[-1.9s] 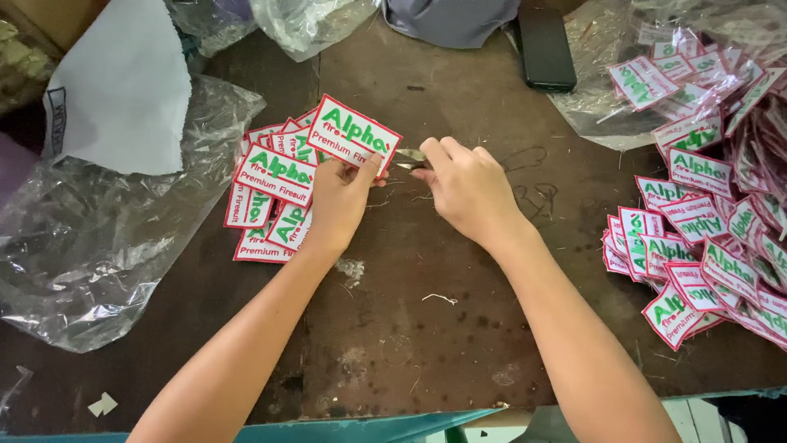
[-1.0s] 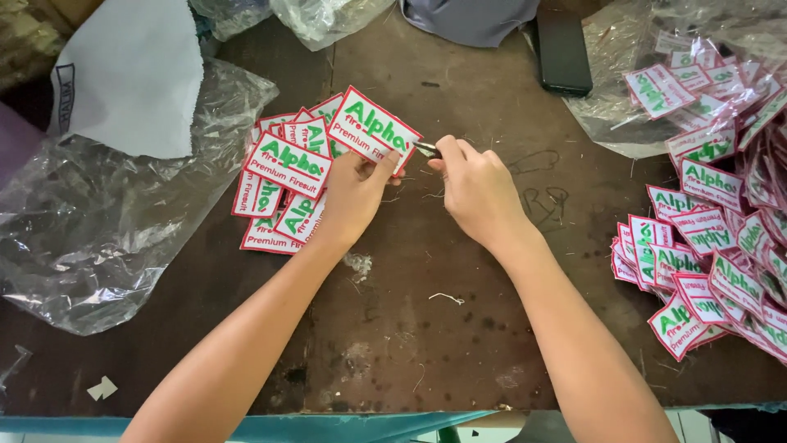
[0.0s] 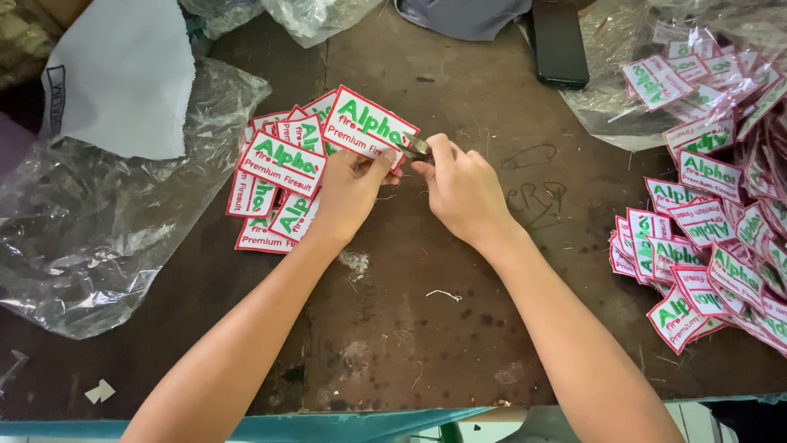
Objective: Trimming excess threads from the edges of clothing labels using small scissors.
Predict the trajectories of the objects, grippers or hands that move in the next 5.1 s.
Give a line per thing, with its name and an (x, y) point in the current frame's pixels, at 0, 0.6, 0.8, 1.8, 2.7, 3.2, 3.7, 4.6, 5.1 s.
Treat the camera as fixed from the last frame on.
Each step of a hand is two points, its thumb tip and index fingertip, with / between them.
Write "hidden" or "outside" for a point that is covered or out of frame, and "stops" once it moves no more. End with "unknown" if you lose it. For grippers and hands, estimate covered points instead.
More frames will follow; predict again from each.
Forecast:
small metal thread snips: (419, 148) (416, 152) (415, 153) (424, 146) (438, 147) (464, 145) (418, 145) stops
red-bordered Alpha label: (370, 128) (370, 126) (372, 124) (374, 123) (389, 133) (410, 141) (399, 132) (401, 134) (403, 138)
left hand: (394, 151)/(395, 151) (389, 147)/(393, 149) (389, 148)/(394, 152) (384, 152)/(393, 154) (409, 157)/(412, 172) (389, 149)/(390, 139) (380, 147)/(381, 126) (383, 146)/(390, 140) (387, 146)/(392, 151)
right hand: (414, 165)/(432, 154) (416, 166)/(428, 157) (421, 164)/(432, 162) (426, 156)/(435, 153) (414, 156)/(422, 159) (442, 142)/(449, 146) (413, 163)/(434, 148) (406, 166)/(428, 151) (404, 164)/(427, 153)

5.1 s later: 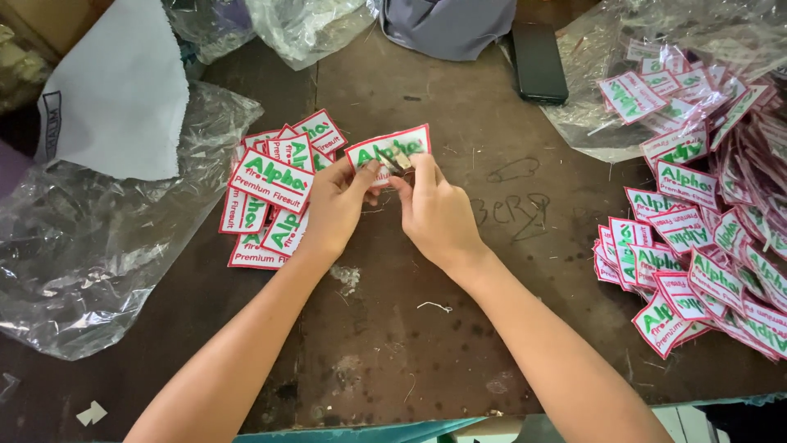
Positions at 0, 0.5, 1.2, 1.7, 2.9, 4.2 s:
left hand: (374, 163)/(380, 167) (370, 159)/(372, 151) stops

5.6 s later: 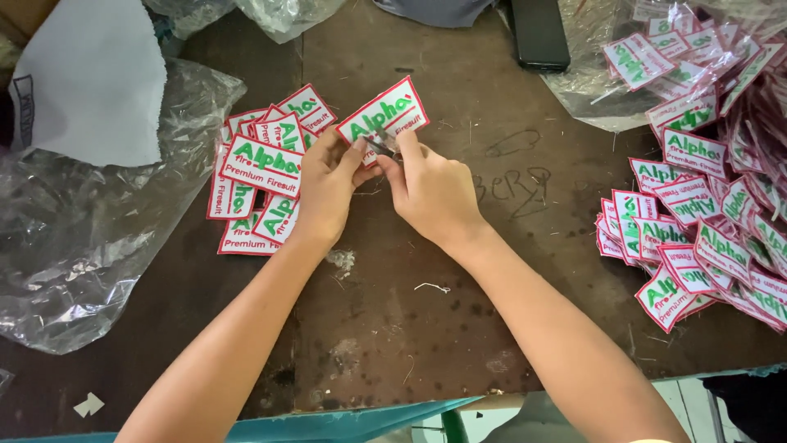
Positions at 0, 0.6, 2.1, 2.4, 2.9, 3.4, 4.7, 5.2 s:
red-bordered Alpha label: (382, 119) (386, 120) (373, 111) (371, 105) (368, 107) (368, 109) (372, 118) (356, 121)
left hand: (360, 142)/(363, 130) (364, 144)/(372, 129) (360, 135)/(355, 117) (356, 133)/(351, 116) (355, 135)/(346, 115) (354, 135)/(345, 115) (364, 142)/(350, 117) (330, 137)/(333, 127)

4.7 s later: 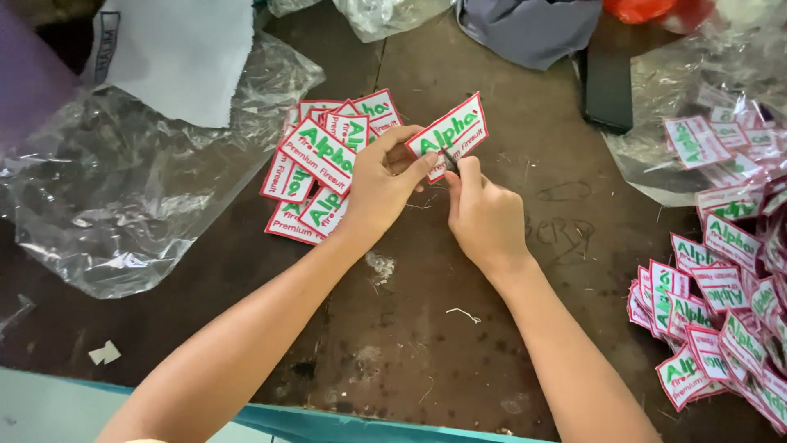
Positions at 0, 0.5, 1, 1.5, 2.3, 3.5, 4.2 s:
small metal thread snips: (451, 164) (461, 161) (447, 172) (482, 165) (493, 160) (441, 162) (501, 161)
red-bordered Alpha label: (448, 137) (425, 134) (427, 126) (430, 148) (441, 152) (434, 134) (444, 146)
left hand: (435, 158)/(426, 130) (398, 143)/(400, 134) (397, 137)/(401, 132) (427, 141)/(414, 124) (437, 157)/(432, 142) (407, 136)/(417, 148) (419, 144)/(423, 149)
right hand: (447, 176)/(460, 176) (451, 171)/(469, 168) (428, 180)/(448, 171) (461, 153)/(455, 178) (455, 150)/(462, 163) (432, 174)/(448, 163) (472, 150)/(473, 158)

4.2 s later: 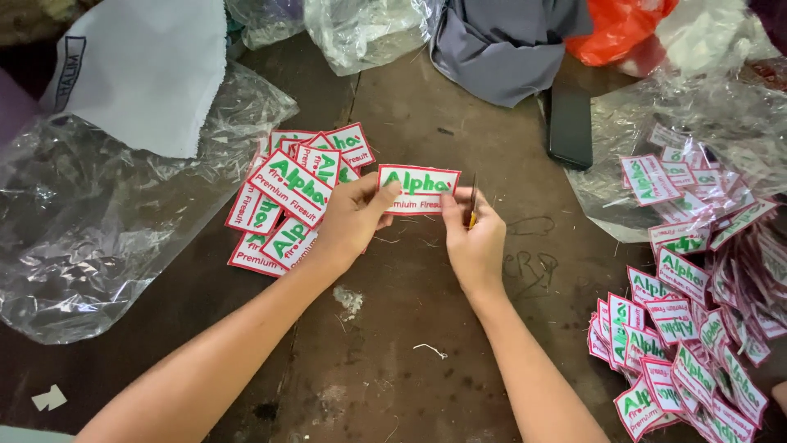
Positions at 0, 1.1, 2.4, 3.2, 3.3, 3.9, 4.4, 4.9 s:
small metal thread snips: (472, 207) (423, 211) (427, 210) (429, 210) (429, 209) (428, 209) (429, 209) (440, 206)
red-bordered Alpha label: (418, 190) (423, 193) (423, 191) (421, 190) (422, 189) (421, 190) (420, 192) (404, 170)
left hand: (394, 186)/(398, 189) (392, 189)/(403, 191) (397, 190)/(403, 182) (402, 195)/(402, 184) (403, 196)/(402, 183) (406, 198)/(404, 184) (408, 199)/(408, 188) (391, 186)/(389, 165)
right hand: (444, 196)/(445, 202) (408, 221)/(427, 221) (413, 219)/(432, 217) (415, 217)/(434, 212) (416, 216)/(435, 212) (414, 216)/(432, 212) (414, 217)/(433, 211) (420, 218)/(447, 204)

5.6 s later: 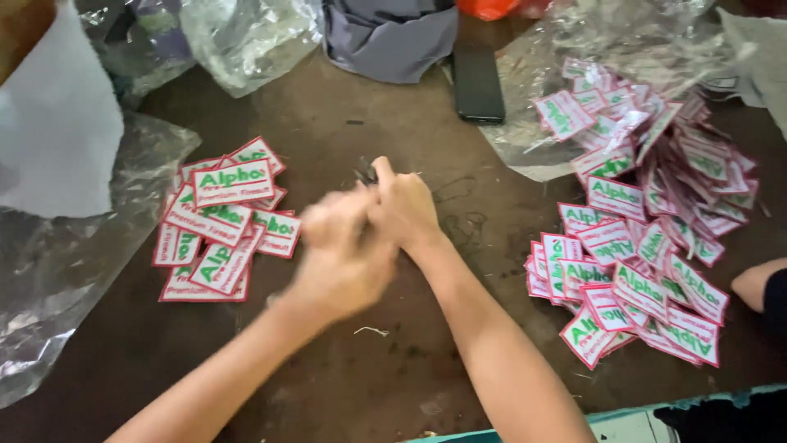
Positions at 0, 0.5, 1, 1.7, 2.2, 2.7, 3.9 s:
small metal thread snips: (368, 176) (372, 175) (372, 171) (399, 159) (394, 168) (384, 171) (399, 163)
red-bordered Alpha label: hidden (573, 289) (593, 264) (326, 156) (333, 156) (321, 171) (317, 160)
left hand: (391, 236)/(387, 213) (572, 305)/(552, 258) (582, 267)/(576, 255) (302, 169)/(297, 167) (302, 168)/(305, 166) (345, 191)/(334, 171) (332, 180)/(332, 177)
right hand: (361, 191)/(378, 177) (368, 185)/(385, 180) (366, 181)/(385, 178) (380, 155)/(389, 160) (352, 179)/(363, 167) (357, 169)/(354, 179) (368, 159)/(364, 164)

